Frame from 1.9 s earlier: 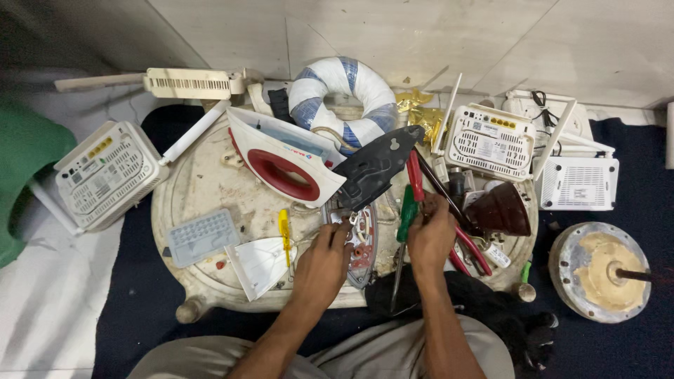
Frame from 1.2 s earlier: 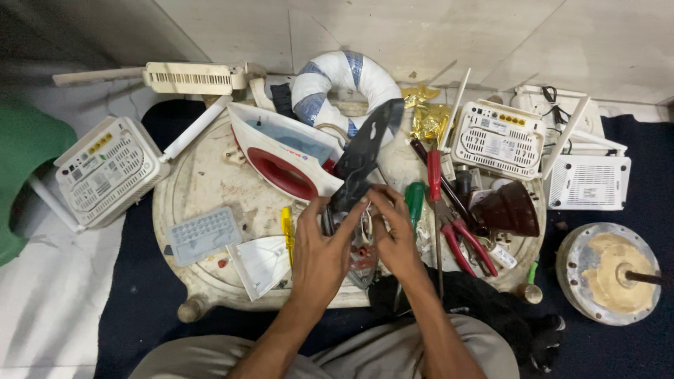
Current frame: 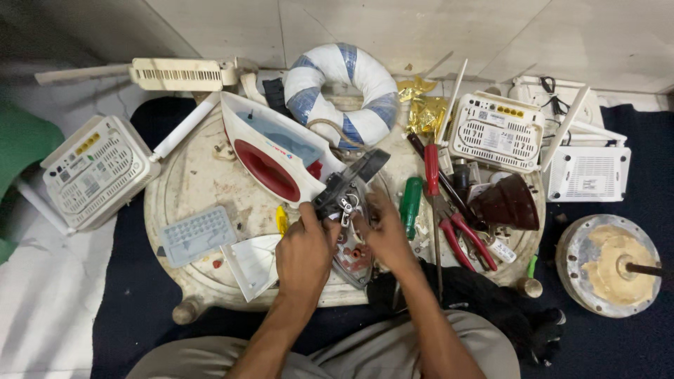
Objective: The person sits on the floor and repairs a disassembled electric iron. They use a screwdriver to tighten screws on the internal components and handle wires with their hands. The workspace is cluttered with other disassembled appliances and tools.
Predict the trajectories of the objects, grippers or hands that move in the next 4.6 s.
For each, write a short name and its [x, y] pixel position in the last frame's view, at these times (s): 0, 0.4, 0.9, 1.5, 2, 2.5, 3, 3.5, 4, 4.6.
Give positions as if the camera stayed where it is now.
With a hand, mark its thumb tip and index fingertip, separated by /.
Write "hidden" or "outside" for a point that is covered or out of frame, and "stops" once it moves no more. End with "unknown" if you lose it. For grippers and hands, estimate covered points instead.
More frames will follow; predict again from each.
black plastic iron base cover: [350, 181] [322, 183] [288, 181] [281, 226] [287, 207] [264, 188] [268, 215] [267, 233] [261, 224] [262, 223]
metal iron soleplate with wires: [354, 244] [353, 236] [357, 219] [358, 206] [370, 204] [359, 206] [352, 209] [353, 223] [350, 213] [347, 213]
red and white iron body: [276, 151] [271, 145] [274, 131] [264, 154] [255, 152] stops
left hand: [329, 216]/[309, 216] [322, 208]/[307, 214] [323, 196]/[329, 219] [318, 247]/[318, 223] [322, 235]/[317, 223] [317, 215]/[335, 220] [333, 220]/[324, 192] [326, 209]/[324, 197] [311, 203]/[309, 192] [315, 205]/[311, 197]
right hand: [352, 213]/[372, 180] [360, 207]/[359, 192] [377, 207]/[382, 194] [376, 206]/[382, 183] [390, 197]/[396, 179] [381, 201]/[392, 173] [376, 206]/[368, 187] [372, 205]/[363, 192] [376, 204]/[368, 197] [371, 204]/[362, 195]

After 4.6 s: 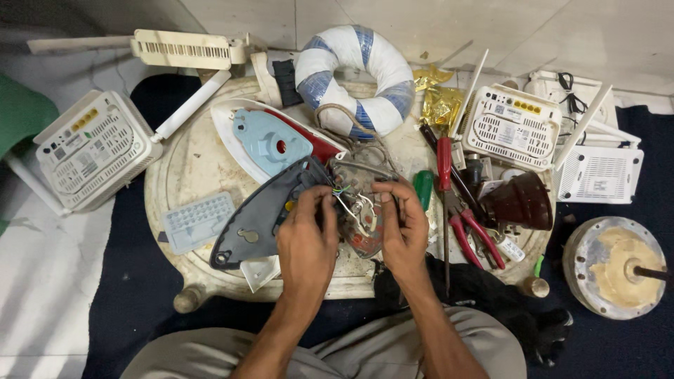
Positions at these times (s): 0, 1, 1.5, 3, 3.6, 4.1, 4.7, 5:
black plastic iron base cover: [269, 214] [263, 218] [262, 216] [273, 204] [271, 206] [271, 205] [275, 205] [277, 202]
metal iron soleplate with wires: [362, 207] [361, 210] [361, 209] [370, 193] stops
left hand: [328, 198]/[324, 189] [324, 198]/[322, 191] [331, 199]/[325, 192] [356, 210]/[352, 193] [355, 207]/[346, 188] [354, 206]/[351, 196] [340, 205]/[339, 192] [327, 202]/[327, 190]
right hand: [384, 198]/[376, 188] [384, 192]/[378, 183] [384, 194]/[382, 187] [392, 191]/[408, 175] [375, 200]/[390, 185] [377, 203]/[387, 195] [386, 202]/[396, 197] [388, 197]/[398, 193]

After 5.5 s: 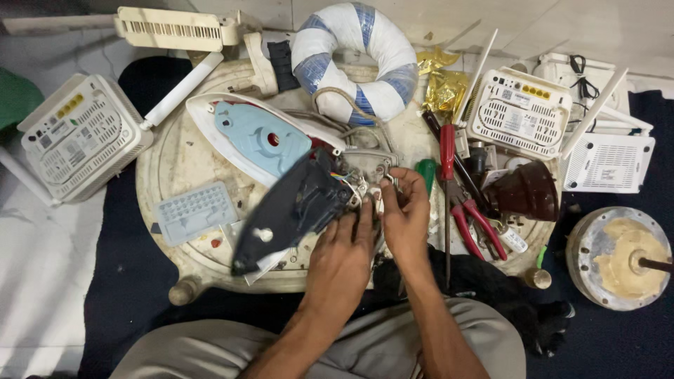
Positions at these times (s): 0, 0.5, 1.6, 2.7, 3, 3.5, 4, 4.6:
black plastic iron base cover: [292, 208] [299, 210] [308, 211] [308, 211] [308, 211] [301, 207] stops
metal iron soleplate with wires: [366, 193] [368, 196] [368, 218] [354, 218] [356, 216] [370, 223] [371, 220] [369, 215]
red-handled screwdriver: [447, 176] [447, 176] [447, 176] [430, 171] [438, 148] [453, 122] [445, 127] [440, 130]
left hand: [370, 239]/[363, 202] [374, 237]/[364, 201] [349, 259]/[350, 226] [369, 249]/[372, 231] [379, 252]/[380, 232] [355, 226]/[367, 191] [349, 229]/[354, 205] [353, 228]/[353, 205]
right hand: [383, 179]/[391, 170] [383, 187]/[386, 182] [376, 222]/[382, 210] [428, 204]/[439, 200] [424, 190]/[423, 179] [417, 165]/[418, 145] [412, 169]/[414, 145] [409, 171]/[411, 145]

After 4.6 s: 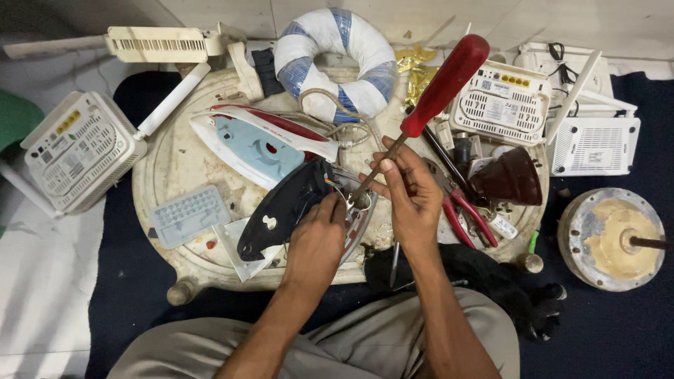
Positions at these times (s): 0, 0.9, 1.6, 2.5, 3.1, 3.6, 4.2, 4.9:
black plastic iron base cover: [285, 207] [287, 208] [298, 199] stops
metal iron soleplate with wires: [354, 213] [352, 212] [341, 243] [341, 243] [341, 243] [340, 238] [341, 242] [343, 246]
red-handled screwdriver: [413, 126] [384, 147] [385, 164] [401, 164] [371, 156] [400, 135] [400, 179] [421, 153]
left hand: [341, 226]/[339, 203] [338, 227]/[337, 206] [386, 190]/[379, 135] [396, 192]/[400, 140] [387, 172]/[360, 133] [481, 168]/[458, 153] [436, 129]/[423, 154] [430, 104]/[426, 155]
right hand: [387, 168]/[389, 142] [365, 180]/[366, 164] [373, 198]/[368, 177] [365, 203]/[366, 195] [365, 205]/[361, 194] [363, 207]/[361, 197] [375, 199]/[381, 178] [372, 201]/[376, 195]

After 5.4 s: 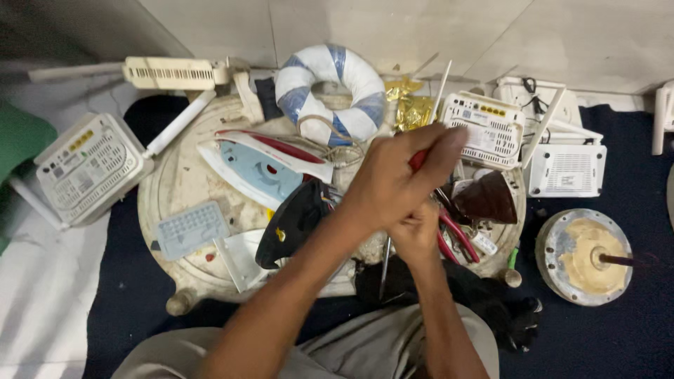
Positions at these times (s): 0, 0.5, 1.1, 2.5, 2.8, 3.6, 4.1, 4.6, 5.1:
metal iron soleplate with wires: [338, 267] [337, 274] [334, 252] [334, 242] [335, 249] [297, 260] [315, 251] [325, 261] [298, 268]
red-handled screwdriver: [417, 161] [397, 153] [400, 160] [380, 161] [402, 159] [407, 200] [396, 215] [455, 258] hidden
left hand: [464, 141]/[450, 152] [433, 125]/[416, 153] [456, 164]/[425, 193] [417, 160]/[409, 185] [439, 154]/[426, 180] [436, 189]/[419, 207] [423, 201]/[418, 209] [499, 249]/[475, 249] [460, 202]/[463, 204]
right hand: [375, 204]/[381, 201] [375, 209]/[379, 203] [363, 210]/[369, 197] [366, 217]/[377, 215] [370, 219]/[379, 209] [381, 223]/[397, 206] [387, 218]/[398, 220] [374, 229]/[381, 211] [356, 232]/[359, 211]

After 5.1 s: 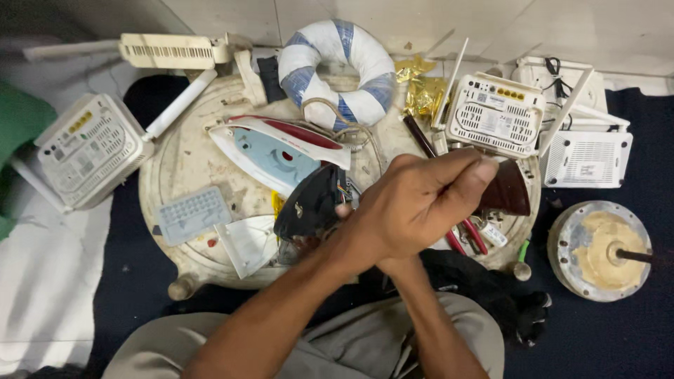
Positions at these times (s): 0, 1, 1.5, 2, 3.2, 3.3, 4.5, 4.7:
metal iron soleplate with wires: [303, 247] [318, 218] [329, 195] stops
red-handled screwdriver: hidden hidden hidden hidden [417, 173] [424, 169] [396, 171] [390, 169]
left hand: [478, 178]/[479, 181] [431, 143]/[422, 187] [403, 143]/[411, 131] [466, 137]/[447, 176] [405, 205]/[424, 158] [420, 201]/[430, 149] [380, 200]/[382, 150] [382, 201]/[377, 150]
right hand: [362, 212]/[365, 191] [370, 204]/[386, 164] [377, 197]/[395, 149] [394, 201]/[423, 153] [394, 214]/[396, 190] [390, 207]/[404, 177] [392, 205]/[394, 199] [386, 209]/[385, 185]

